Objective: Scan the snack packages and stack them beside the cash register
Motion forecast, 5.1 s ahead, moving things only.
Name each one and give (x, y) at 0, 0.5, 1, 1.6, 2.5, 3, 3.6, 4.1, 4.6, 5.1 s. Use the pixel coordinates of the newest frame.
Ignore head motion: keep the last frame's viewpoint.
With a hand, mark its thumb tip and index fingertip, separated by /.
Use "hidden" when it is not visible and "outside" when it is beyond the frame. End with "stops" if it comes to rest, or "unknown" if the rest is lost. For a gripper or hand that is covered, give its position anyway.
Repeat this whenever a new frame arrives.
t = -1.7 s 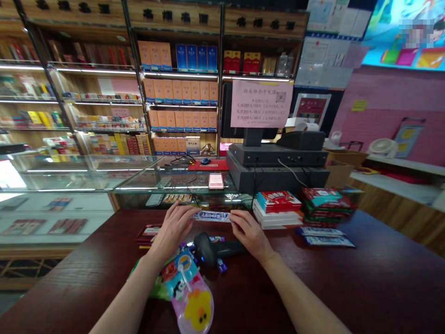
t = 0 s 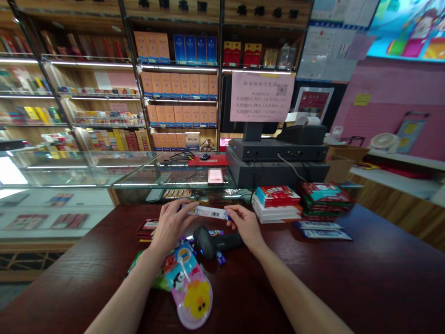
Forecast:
long blue and white snack packet: (208, 212) (201, 209) (188, 202) (186, 202) (185, 202) (186, 201) (189, 202) (206, 212) (206, 211) (209, 208)
dark gray barcode scanner: (213, 242) (213, 242) (214, 242) (214, 231) (213, 227) (213, 239) (212, 241) (216, 240) stops
left hand: (194, 215)/(198, 204) (186, 211)/(190, 202) (176, 207)/(179, 199) (173, 208)/(175, 198) (172, 208)/(174, 198) (173, 207)/(175, 198) (177, 208)/(179, 198) (192, 214)/(196, 204) (192, 213)/(191, 199) (188, 209)/(188, 199)
right hand: (228, 210)/(225, 209) (230, 211)/(227, 205) (227, 254)/(218, 233) (227, 241)/(214, 223) (226, 238)/(215, 213) (226, 246)/(211, 221) (222, 238)/(214, 219) (227, 214)/(225, 209) (228, 214)/(229, 213) (233, 211)/(234, 210)

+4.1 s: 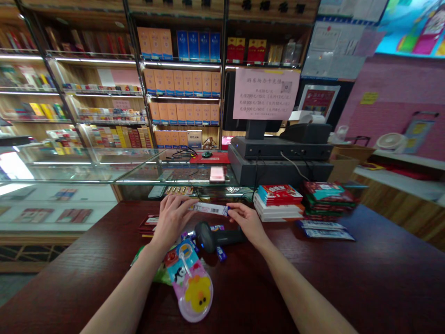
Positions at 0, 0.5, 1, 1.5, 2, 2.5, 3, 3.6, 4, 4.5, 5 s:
long blue and white snack packet: (208, 209) (208, 208) (211, 205) (221, 206) (241, 210) (273, 219) (305, 227) (327, 230) stops
left hand: (194, 210)/(198, 201) (194, 210)/(193, 196) (189, 206)/(190, 196) (198, 206)/(198, 204) (214, 209)/(217, 209) (246, 217)/(249, 219) (279, 225)/(282, 228) (301, 230)/(305, 231) (308, 230)/(311, 232) (308, 233)/(313, 231) (293, 225)/(296, 225)
right hand: (229, 211)/(226, 206) (229, 211)/(230, 210) (234, 208)/(236, 207) (244, 208)/(244, 208) (261, 217)/(263, 216) (292, 227)/(286, 215) (323, 235)/(316, 220) (349, 240)/(337, 222) (350, 236)/(339, 223) (351, 237)/(338, 224) (333, 233)/(319, 220)

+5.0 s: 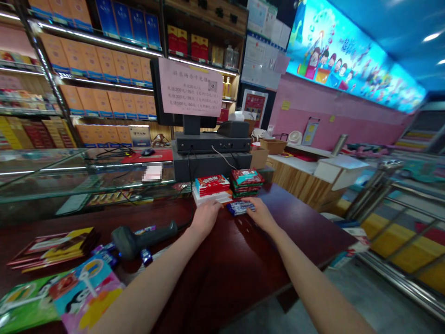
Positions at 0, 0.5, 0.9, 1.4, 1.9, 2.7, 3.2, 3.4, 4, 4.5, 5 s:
dark gray barcode scanner: (139, 241) (139, 241) (139, 241) (139, 241) (139, 241) (138, 220) (141, 217) (141, 217) (130, 217) (114, 213) (114, 213)
small purple candy pack: (145, 230) (145, 230) (145, 230) (145, 230) (145, 230) (145, 230) (145, 230) (145, 230) (142, 233) (138, 226) (136, 222)
left hand: (219, 210)/(223, 209) (190, 205)/(194, 206) (159, 205)/(165, 204) (119, 211)/(127, 210) (107, 226)/(116, 223) (110, 235)/(118, 232) (119, 235)/(125, 230) (123, 237)/(128, 230) (128, 239)/(131, 233) (124, 230)/(126, 224) (121, 228)/(120, 224)
right hand: (249, 209)/(241, 201) (223, 209)/(215, 203) (202, 212)/(193, 206) (173, 217)/(162, 214) (155, 224)/(147, 224) (158, 228)/(152, 214) (160, 225)/(155, 213) (160, 224)/(156, 213) (160, 221)/(152, 216) (152, 226)/(147, 219) (150, 224)/(143, 216)

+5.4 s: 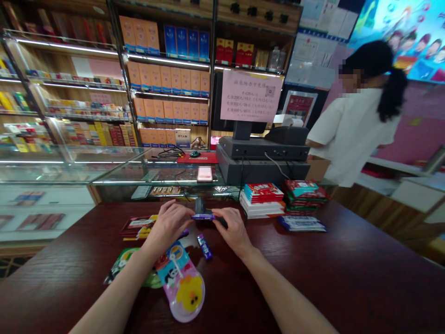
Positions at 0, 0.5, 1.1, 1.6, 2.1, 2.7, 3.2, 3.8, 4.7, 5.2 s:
small purple candy pack: (202, 217) (203, 218) (202, 215) (200, 214) (200, 214) (195, 209) (202, 214) stops
left hand: (191, 221)/(193, 217) (190, 219)/(193, 219) (191, 218)/(195, 213) (191, 218)/(195, 209) (190, 218)/(193, 211) (188, 215)/(187, 208) (190, 217)/(193, 213) (192, 219)/(196, 209) (192, 220)/(195, 210) (194, 221)/(195, 214)
right hand: (216, 219)/(211, 212) (216, 220)/(211, 218) (216, 219)/(212, 215) (213, 217)/(210, 212) (214, 219)/(212, 208) (217, 218)/(214, 206) (214, 218)/(213, 209) (215, 217)/(211, 212) (215, 213)/(212, 219) (217, 210)/(212, 218)

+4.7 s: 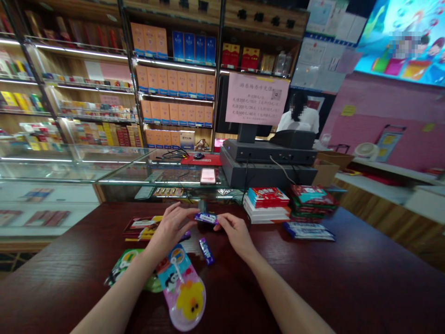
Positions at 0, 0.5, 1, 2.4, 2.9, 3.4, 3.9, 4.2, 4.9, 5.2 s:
dark gray barcode scanner: (207, 211) (207, 211) (207, 211) (209, 218) (214, 216) (207, 231) (205, 235) (205, 237) (212, 225) (211, 222)
small purple candy pack: (206, 219) (207, 218) (206, 218) (186, 206) stops
left hand: (194, 223)/(198, 213) (196, 224)/(198, 217) (196, 223)/(197, 214) (180, 210)/(177, 207) (176, 207)/(174, 205) stops
right hand: (218, 216)/(215, 223) (220, 214)/(215, 222) (218, 217)/(212, 214) (218, 227)/(213, 212) (226, 227)/(219, 208) (218, 242)/(211, 215) (216, 247)/(209, 215) (217, 246)/(207, 215) (221, 235)/(214, 213) (219, 232)/(213, 214)

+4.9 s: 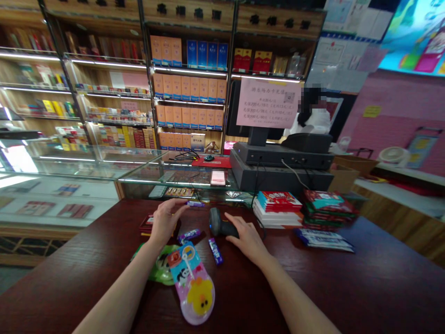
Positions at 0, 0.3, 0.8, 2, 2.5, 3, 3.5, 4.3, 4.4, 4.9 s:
small purple candy pack: (195, 204) (197, 205) (205, 209) (237, 218) (270, 223) (297, 232) (296, 231) (283, 230) stops
left hand: (187, 206)/(186, 203) (189, 207)/(188, 204) (198, 210)/(196, 207) (224, 216)/(224, 217) (256, 228)/(259, 221) (288, 241)/(288, 230) (295, 246)/(294, 235) (291, 245)/(284, 233) (289, 245)/(281, 231) (289, 247)/(278, 228)
right hand: (230, 236)/(224, 214) (228, 233)/(222, 215) (229, 225)/(225, 210) (249, 219)/(245, 217) (283, 226)/(278, 222) (311, 235)/(308, 228) (306, 232)/(300, 227) (294, 233)/(290, 231) stops

